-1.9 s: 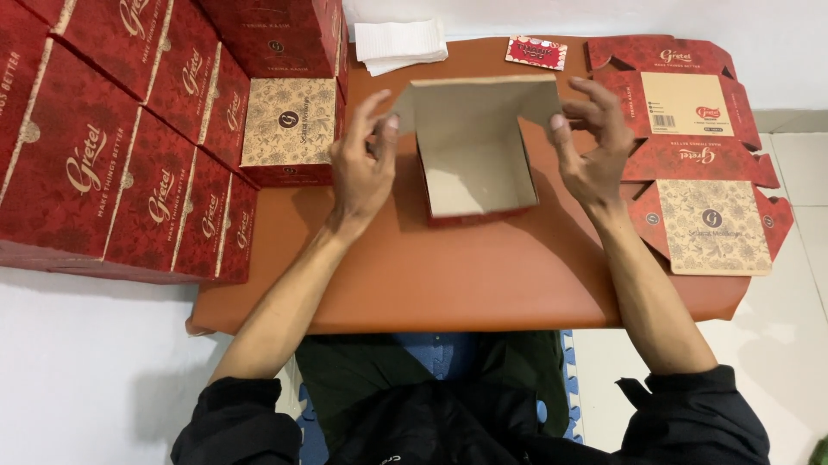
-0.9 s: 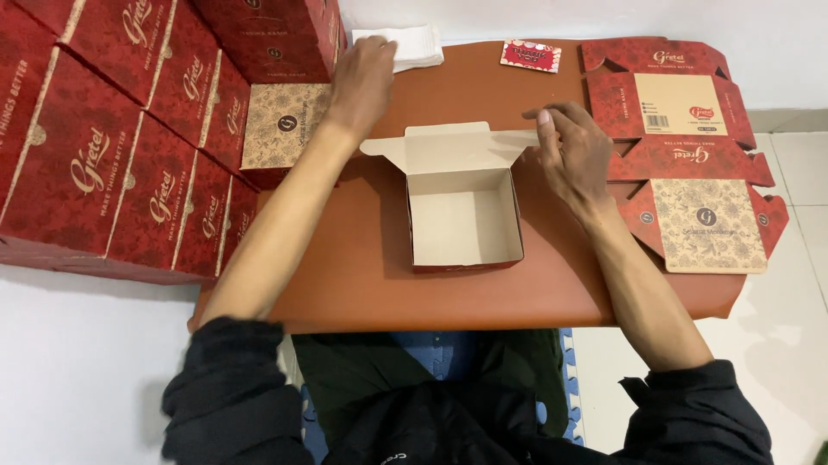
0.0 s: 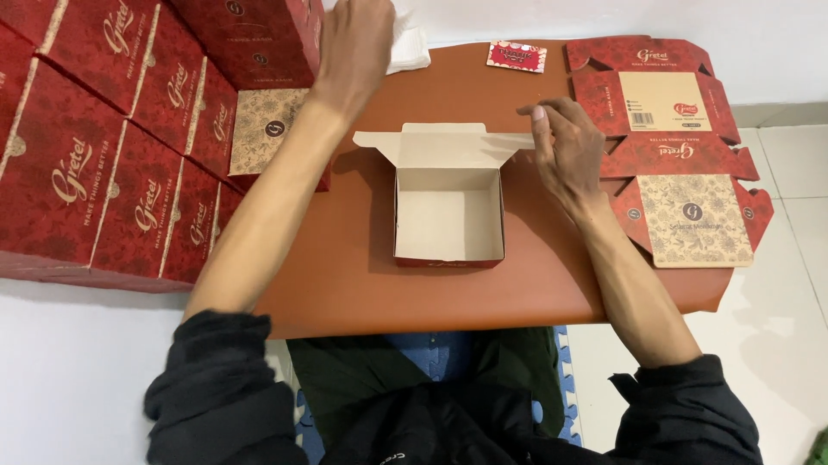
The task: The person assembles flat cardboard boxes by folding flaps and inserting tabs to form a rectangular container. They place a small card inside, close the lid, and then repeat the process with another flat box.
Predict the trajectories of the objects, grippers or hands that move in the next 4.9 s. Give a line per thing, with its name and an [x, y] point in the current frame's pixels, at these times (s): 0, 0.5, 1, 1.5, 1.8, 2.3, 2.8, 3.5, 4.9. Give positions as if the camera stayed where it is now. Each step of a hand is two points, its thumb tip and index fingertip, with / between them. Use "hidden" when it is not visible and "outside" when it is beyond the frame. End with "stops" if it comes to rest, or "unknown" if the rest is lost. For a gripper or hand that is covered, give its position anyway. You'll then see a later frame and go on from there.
red gift box with tan floral lid: [448, 207] [448, 207] [448, 207] [448, 207] [448, 207] [448, 207] [447, 188] [454, 149] [448, 152]
white paper napkin: [396, 28] [445, 207] [436, 204] [436, 204] [436, 204] [436, 204] [436, 204] [436, 204] hidden
small red thank-you card: [516, 57] [516, 57] [517, 63] [523, 56] [518, 52] [457, 202] [457, 202] [457, 202] hidden
left hand: [356, 25]/[376, 29] [461, 184]/[459, 184] [483, 69]/[486, 74] [480, 46]/[494, 64] [466, 53]/[484, 71] [405, 147]/[391, 156] [382, 108]/[379, 75] [401, 137]/[399, 98] [425, 181]/[445, 162]
right hand: [539, 108]/[521, 113] [544, 105]/[533, 111] [565, 107]/[554, 100] [568, 106]/[557, 98] [570, 103]/[561, 95] [541, 113]/[529, 122] [532, 116]/[543, 75] [514, 128]/[519, 107] [488, 172]/[476, 153]

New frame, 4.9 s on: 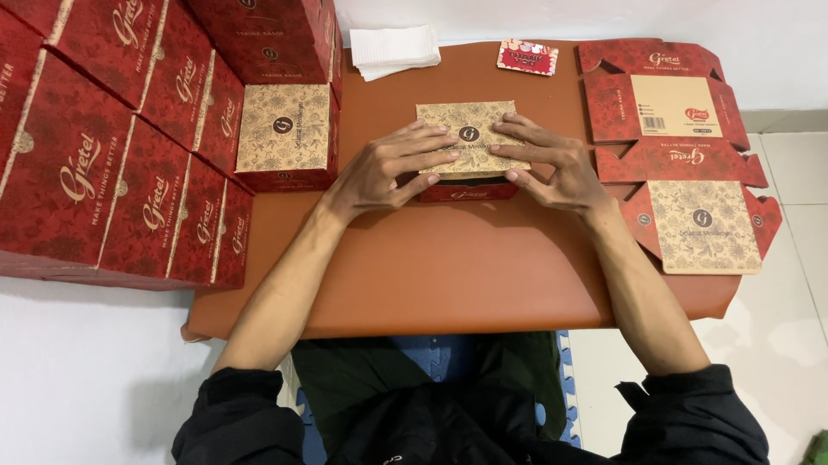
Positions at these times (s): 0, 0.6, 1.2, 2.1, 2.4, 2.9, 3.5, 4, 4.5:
red gift box with tan floral lid: [467, 150] [467, 150] [468, 149] [467, 149] [469, 149] [463, 140] [461, 139] [469, 125] [471, 128]
left hand: [439, 179]/[460, 160] [440, 183]/[459, 167] [412, 168]/[441, 135] [431, 173]/[446, 141] [431, 173]/[445, 141] [442, 154]/[436, 111] [447, 160]/[434, 109] [421, 142]/[440, 128] [411, 161]/[447, 140]
right hand: [504, 171]/[491, 152] [500, 182]/[488, 160] [512, 171]/[495, 138] [514, 151]/[494, 134] [528, 138]/[500, 117] [487, 181]/[483, 142] [481, 185]/[481, 148] [508, 150]/[497, 130] [512, 152]/[498, 139]

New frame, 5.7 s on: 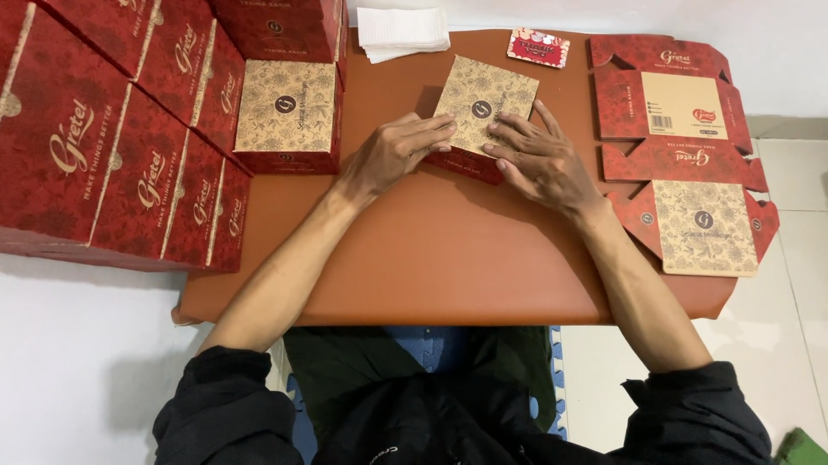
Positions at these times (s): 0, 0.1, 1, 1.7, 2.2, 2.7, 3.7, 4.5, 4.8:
red gift box with tan floral lid: [480, 119] [481, 119] [474, 111] [475, 109] [469, 120] [469, 139] [444, 102] [273, 76] [274, 75]
left hand: [447, 146]/[457, 134] [446, 146]/[456, 134] [452, 129]/[452, 113] [448, 154]/[465, 128] [459, 165]/[482, 124] [443, 179]/[484, 157] [464, 167]/[430, 83] [344, 114]/[266, 75] [338, 107]/[262, 75]
right hand: [497, 162]/[485, 155] [495, 163]/[484, 154] [486, 163]/[525, 88] [505, 148]/[517, 95] [493, 174]/[495, 117] [520, 162]/[514, 124] [542, 118]/[538, 95] [526, 120]/[519, 105] [523, 119]/[520, 106]

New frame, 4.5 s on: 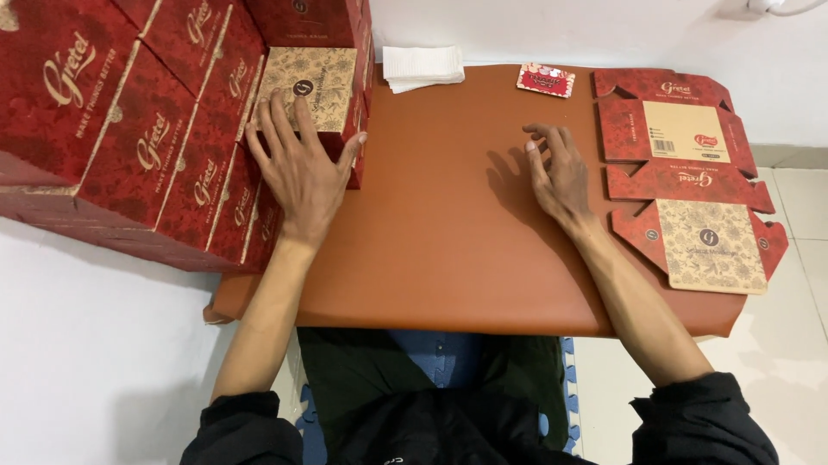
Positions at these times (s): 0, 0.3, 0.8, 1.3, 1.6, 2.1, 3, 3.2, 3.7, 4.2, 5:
flat red and tan cardboard box blank: [695, 178] [695, 178] [695, 178] [695, 178] [695, 178] [695, 178] [685, 179] [689, 168] [687, 92] [499, 198] [486, 195]
left hand: [367, 135]/[302, 101] [362, 129]/[298, 102] [384, 165]/[394, 156] [384, 168]/[392, 160] [383, 161]/[393, 153] [441, 159]/[444, 144] [438, 166]/[444, 150] [443, 161]/[447, 148] [441, 142]/[443, 101] [432, 147]/[413, 93] [464, 215]/[469, 163]
right hand: [532, 143]/[526, 129] [530, 141]/[528, 130] [532, 142]/[526, 132] [527, 148]/[518, 142] [523, 151]/[515, 143] [522, 161]/[520, 151] [621, 137]/[623, 146] [691, 109]/[677, 140] [797, 37]/[769, 55] [569, 154]/[566, 154] [541, 149]/[568, 156]

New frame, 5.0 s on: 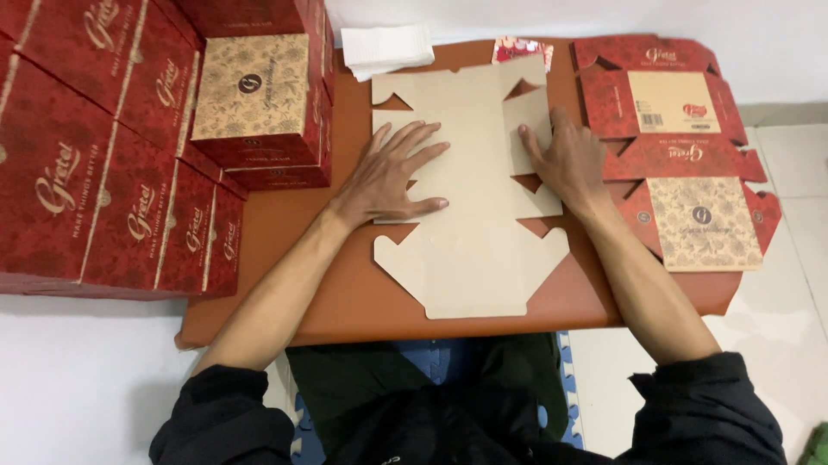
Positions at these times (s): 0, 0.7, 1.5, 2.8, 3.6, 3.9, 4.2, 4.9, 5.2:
left hand: [446, 208]/[447, 150] [445, 203]/[444, 146] [446, 206]/[445, 150] [433, 276]/[452, 241] [464, 285]/[473, 241] [441, 245]/[417, 243] [447, 269]/[419, 252] [458, 305]/[452, 266] [461, 315]/[450, 265]
right hand: [523, 129]/[552, 134] [543, 198]/[572, 205] [512, 267]/[495, 255] [465, 257]/[499, 256] [496, 281]/[498, 249] [496, 244]/[518, 244] [548, 245]/[543, 242] [503, 310]/[514, 280] [493, 308]/[511, 279]

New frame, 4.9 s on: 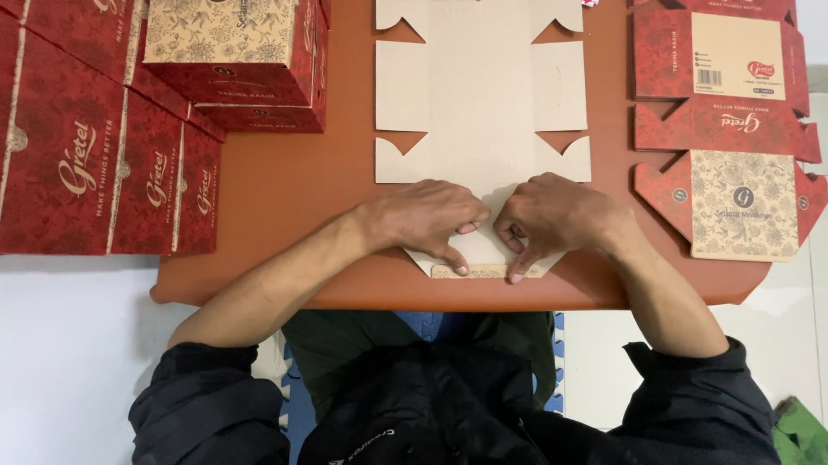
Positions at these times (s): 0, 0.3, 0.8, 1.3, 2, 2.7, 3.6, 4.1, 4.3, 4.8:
left hand: [462, 276]/[459, 233] [465, 287]/[457, 232] [472, 292]/[458, 231] [467, 198]/[453, 170] [473, 198]/[484, 156] [448, 123]/[451, 113] [439, 152]/[454, 122] [438, 181]/[442, 167] [452, 202]/[470, 146] [434, 186]/[447, 146]
right hand: [511, 284]/[526, 253] [500, 282]/[523, 251] [493, 248]/[520, 232] [571, 113]/[588, 115] [527, 153]/[519, 145] [526, 164]/[513, 160] [501, 171]/[482, 167] [503, 174]/[481, 169] [487, 198]/[477, 170] [564, 150]/[573, 144]

